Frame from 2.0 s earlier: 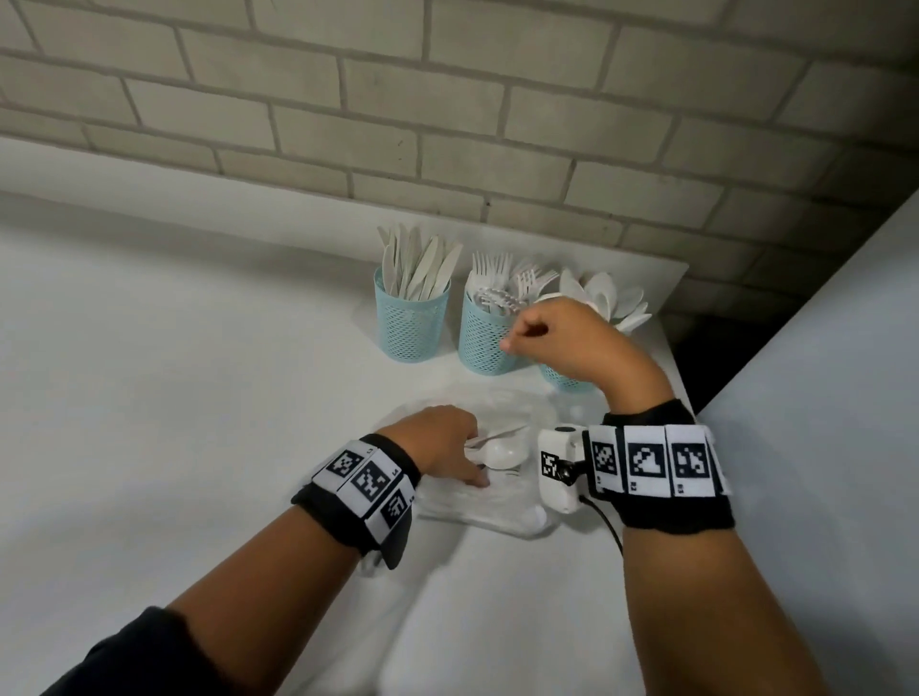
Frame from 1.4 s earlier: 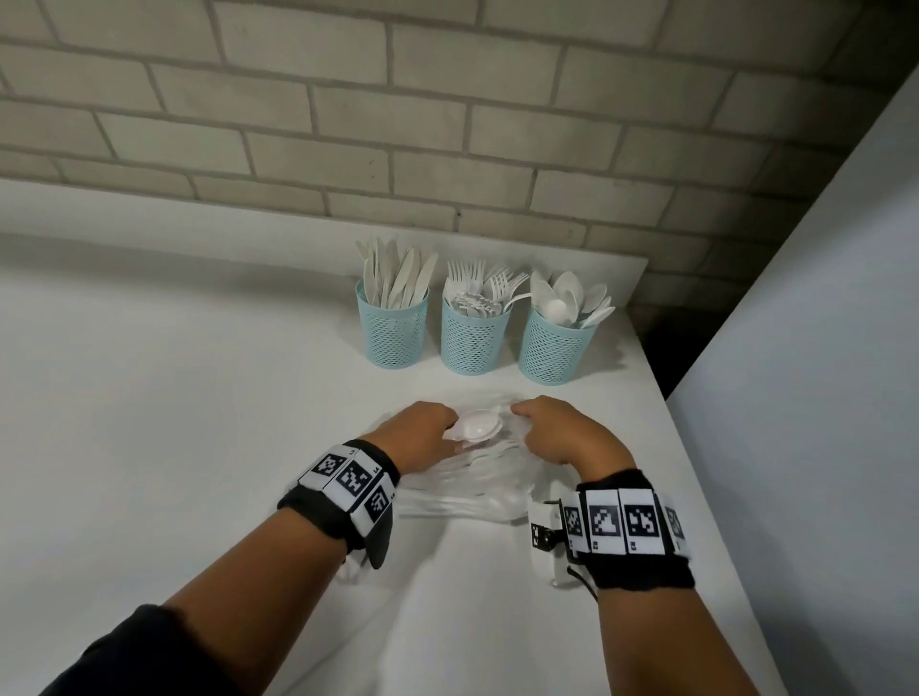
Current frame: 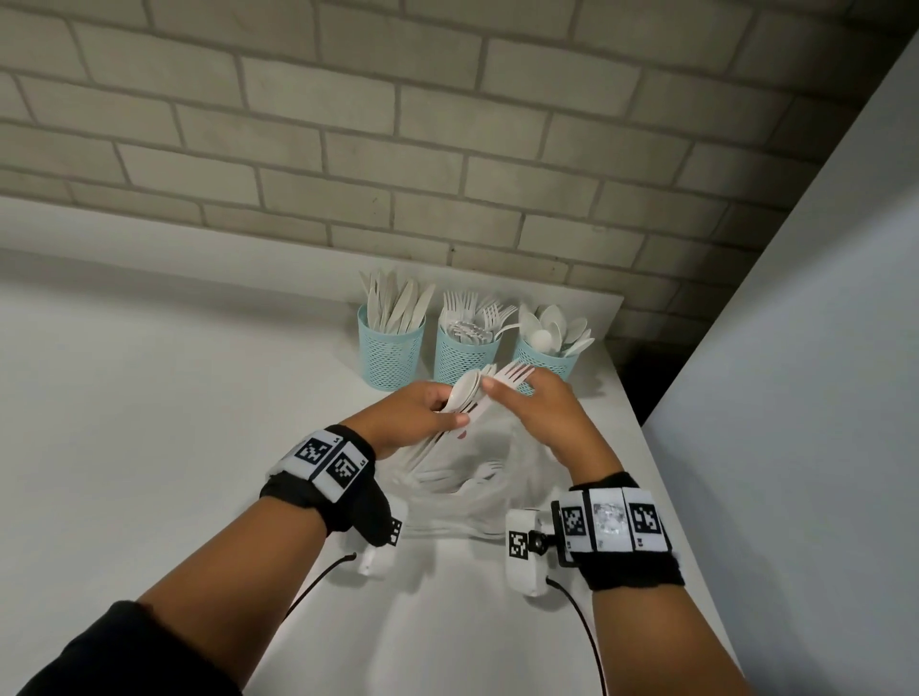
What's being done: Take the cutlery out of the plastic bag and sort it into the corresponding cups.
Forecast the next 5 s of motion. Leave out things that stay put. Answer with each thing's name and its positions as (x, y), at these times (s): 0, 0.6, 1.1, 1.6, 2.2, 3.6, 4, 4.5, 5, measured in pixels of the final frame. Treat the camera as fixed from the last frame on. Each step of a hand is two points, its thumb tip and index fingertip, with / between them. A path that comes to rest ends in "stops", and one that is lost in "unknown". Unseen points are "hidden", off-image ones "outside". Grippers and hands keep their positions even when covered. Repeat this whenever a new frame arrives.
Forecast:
bunch of white plastic spoons: (451, 412) (447, 403) (444, 405) (443, 404) (439, 403) (428, 391) (427, 394) (426, 397) (405, 398)
white plastic knives: hidden hidden hidden (455, 393) (445, 393) (435, 377) (438, 374) (444, 350) (412, 282)
left hand: (466, 419)/(473, 421) (473, 390)/(476, 388) (472, 398)/(475, 387) (472, 386)/(475, 380) (461, 386)/(468, 378) (450, 371)/(455, 361) (454, 380)/(459, 372) (451, 380)/(456, 376) (424, 373)/(432, 370)
right hand: (482, 377)/(484, 372) (495, 363)/(483, 352) (489, 351)/(474, 355) (490, 360)/(483, 354) (476, 359)/(473, 346) (443, 326)/(450, 297) (442, 351)/(439, 332) (449, 319)/(452, 311) (426, 245)/(430, 241)

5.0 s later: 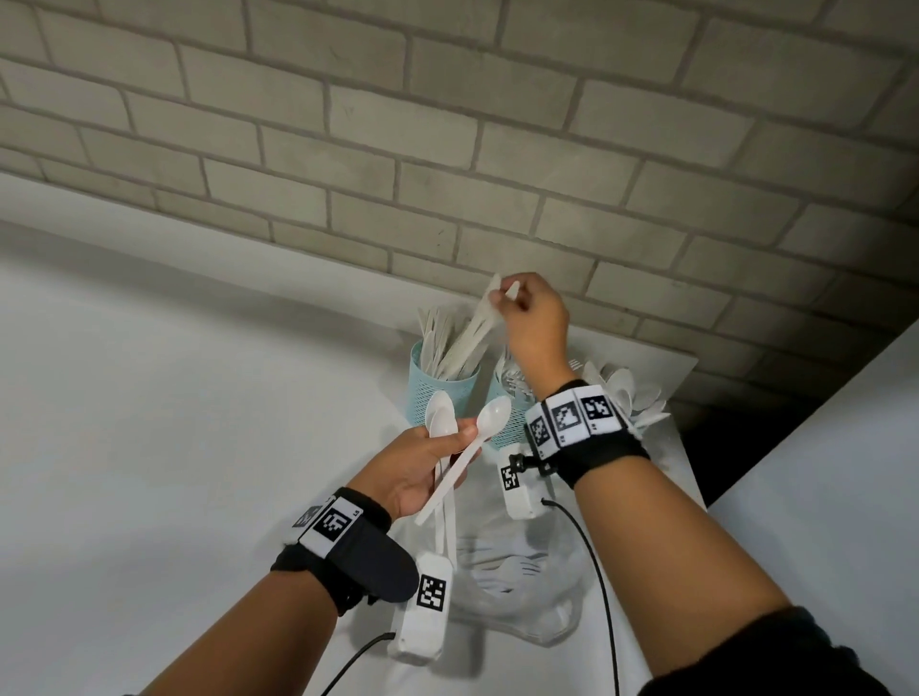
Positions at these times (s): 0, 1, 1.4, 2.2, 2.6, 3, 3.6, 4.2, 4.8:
clear plastic bag: (505, 571) (505, 571) (505, 571) (505, 571) (524, 562) (512, 544) (494, 548) (491, 553) (485, 564)
bunch of white plastic spoons: (452, 456) (493, 479) (494, 492) (673, 376) hidden hidden hidden hidden hidden
bunch of white plastic forks: hidden hidden hidden hidden hidden hidden (507, 536) (503, 531) (495, 502)
left hand: (477, 432)/(485, 428) (500, 409)/(536, 433) (485, 396)/(546, 441) (527, 515)/(509, 521) (501, 591)/(514, 535) (502, 558)/(495, 521) (502, 559)/(479, 539) (496, 549)/(478, 553) (501, 520)/(487, 529)
right hand: (494, 292)/(499, 289) (505, 442)/(497, 413) (492, 451)/(498, 426) (726, 354)/(739, 349) (642, 389)/(640, 386) (612, 380)/(606, 361) (549, 536)/(530, 505) (560, 555)/(544, 511) (567, 553)/(553, 512)

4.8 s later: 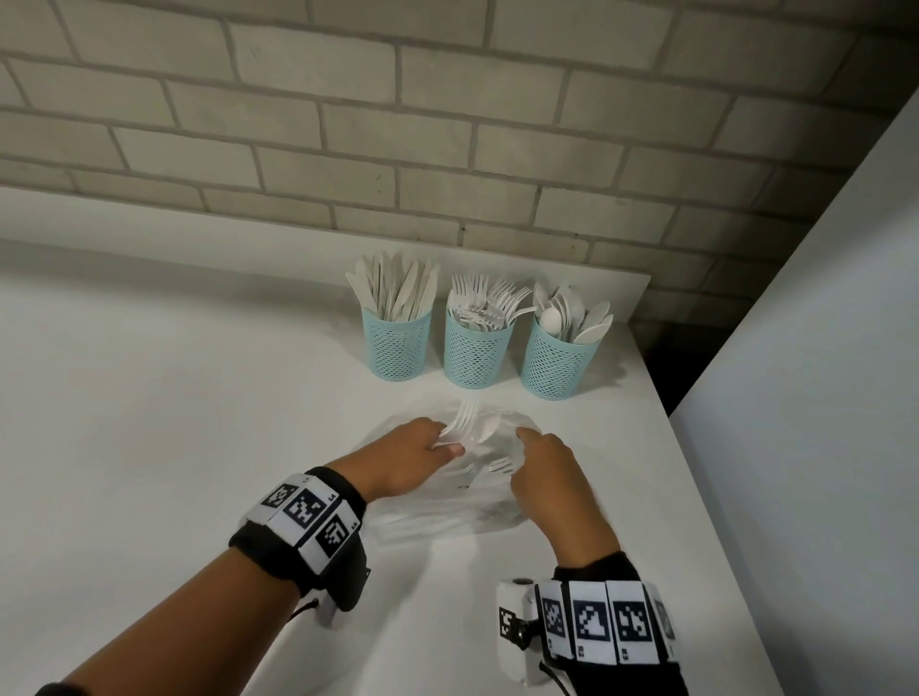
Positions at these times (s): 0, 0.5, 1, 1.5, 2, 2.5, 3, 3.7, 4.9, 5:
clear plastic bag: (452, 485) (455, 463) stops
white plastic spoon: (485, 429) (477, 364) (471, 384) (483, 374) (614, 275) hidden hidden hidden hidden hidden
bunch of white plastic forks: (457, 428) (445, 376) (441, 385) (454, 371) (457, 363) (465, 355) (463, 356) (461, 359) (488, 288) (483, 287)
pair of white plastic knives: hidden hidden hidden hidden hidden hidden hidden (446, 341) (351, 251) (348, 252)
left hand: (463, 442)/(452, 454) (473, 361)/(487, 384) (463, 364)/(489, 368) (477, 359)/(490, 357) (470, 343)/(490, 348) (476, 352)/(493, 348) (478, 356)/(485, 354) (461, 353)/(467, 351) (357, 244)/(372, 224) (352, 242)/(352, 210)
right hand: (529, 464)/(516, 431) (482, 360)/(501, 312) (489, 351)/(480, 346) (506, 344)/(501, 310) (659, 234)/(658, 214) (568, 286)/(574, 267) (453, 326)/(476, 296) (476, 335)/(477, 305) (515, 258)/(503, 243) (504, 262)/(494, 247)

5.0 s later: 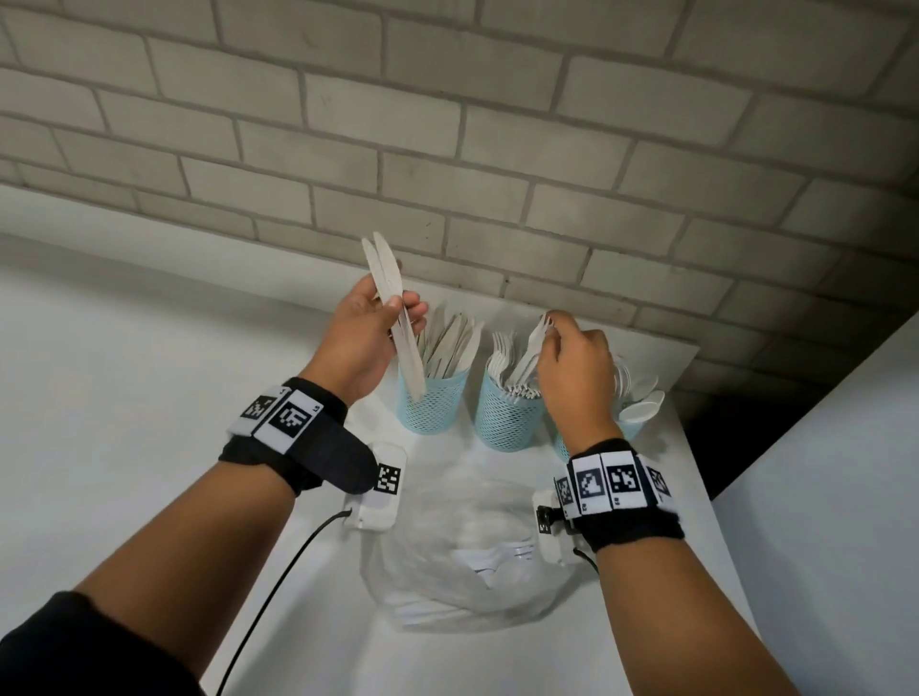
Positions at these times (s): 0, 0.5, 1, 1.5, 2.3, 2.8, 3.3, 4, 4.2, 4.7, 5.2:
clear plastic bag: (465, 555) (465, 555) (465, 555) (465, 555) (465, 555) (465, 555) (482, 547) (496, 547) (497, 556) stops
pair of white plastic knives: (395, 309) (405, 279) (437, 321) (452, 346) hidden hidden hidden hidden hidden hidden hidden
bunch of white plastic spoons: hidden hidden hidden hidden hidden hidden hidden (504, 514) (501, 507) (501, 509) (478, 488)
left hand: (400, 299)/(405, 267) (406, 270)/(408, 239) (448, 317)/(446, 301) (445, 334)/(457, 315) (439, 344)/(454, 323) (506, 468)/(505, 471) (492, 619)/(490, 557) (474, 536)/(461, 536) (486, 542)/(448, 531) (488, 537)/(477, 548) (497, 516)/(480, 511)
right hand: (554, 332)/(544, 313) (564, 328)/(556, 318) (546, 325)/(532, 300) (545, 332)/(531, 309) (542, 352)/(524, 335) (535, 425)/(531, 429) (543, 567)/(534, 529) (566, 564)/(547, 489) (562, 567)/(546, 491) (563, 564)/(544, 493) (538, 537)/(539, 466)

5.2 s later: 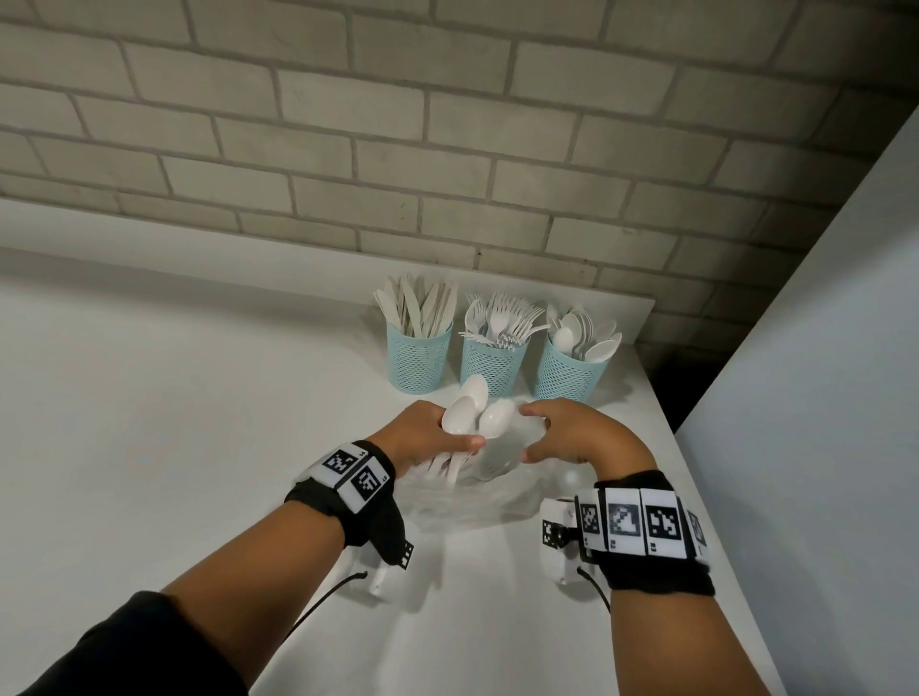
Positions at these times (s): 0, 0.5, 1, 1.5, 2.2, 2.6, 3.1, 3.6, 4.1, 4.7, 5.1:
bunch of white plastic spoons: (467, 423) (467, 408) (466, 390) (435, 355) (439, 356) (435, 360) (440, 370) (468, 377) (614, 297) hidden hidden
bunch of white plastic forks: hidden (504, 396) (501, 383) (554, 268) (489, 320) hidden hidden hidden hidden hidden hidden
left hand: (485, 444)/(470, 444) (485, 412)/(490, 414) (489, 380)/(496, 382) (455, 333)/(466, 332) (422, 305)/(470, 338) (412, 303)/(467, 347) (395, 306)/(471, 344) (472, 341)/(495, 387) (505, 453)/(487, 454) (480, 497)/(468, 457) (481, 495)/(445, 487)
right hand: (521, 457)/(519, 403) (493, 392)/(499, 384) (507, 359)/(509, 343) (584, 240)/(586, 230) (501, 306)/(494, 300) (434, 318)/(440, 282) (427, 345)/(430, 295) (470, 345)/(469, 325) (650, 252)/(655, 243) (578, 326)/(575, 328) (496, 376)/(489, 374)

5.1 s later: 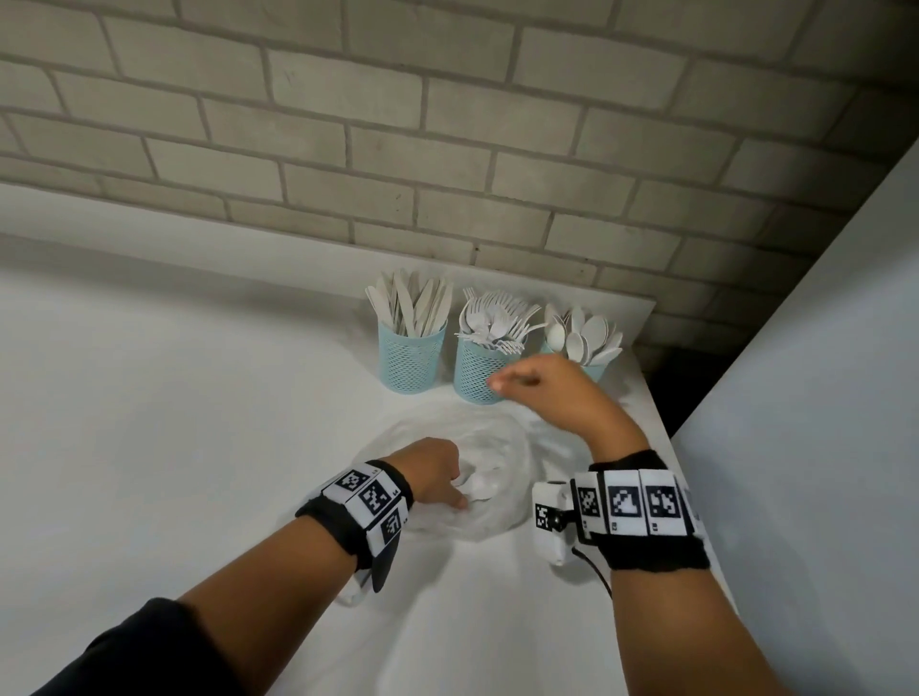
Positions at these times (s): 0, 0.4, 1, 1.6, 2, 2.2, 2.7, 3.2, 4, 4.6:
clear plastic bag: (467, 476) (467, 484) (463, 497) (480, 491) stops
pair of white plastic spoons: (481, 474) (478, 472) (475, 457) (460, 439) (461, 418) (463, 412) (477, 397) (489, 387) (501, 381) (611, 327)
white plastic fork: hidden hidden hidden hidden (479, 394) (476, 392) (493, 380) hidden hidden (492, 369)
left hand: (471, 502)/(434, 494) (466, 502)/(444, 483) (463, 480)/(444, 480) (452, 452)/(460, 456) (466, 403)/(481, 409) (467, 389)/(486, 401) (483, 384)/(498, 398) (485, 376)/(501, 398) (496, 372)/(501, 391) (493, 354)/(498, 334)
right hand: (490, 381)/(482, 378) (512, 477)/(495, 448) (533, 476)/(507, 437) (508, 415)/(530, 441) (498, 378)/(507, 402) (494, 366)/(490, 359) (511, 355)/(505, 340) (520, 345)/(523, 316) (523, 350)/(518, 344) (632, 292)/(621, 294)

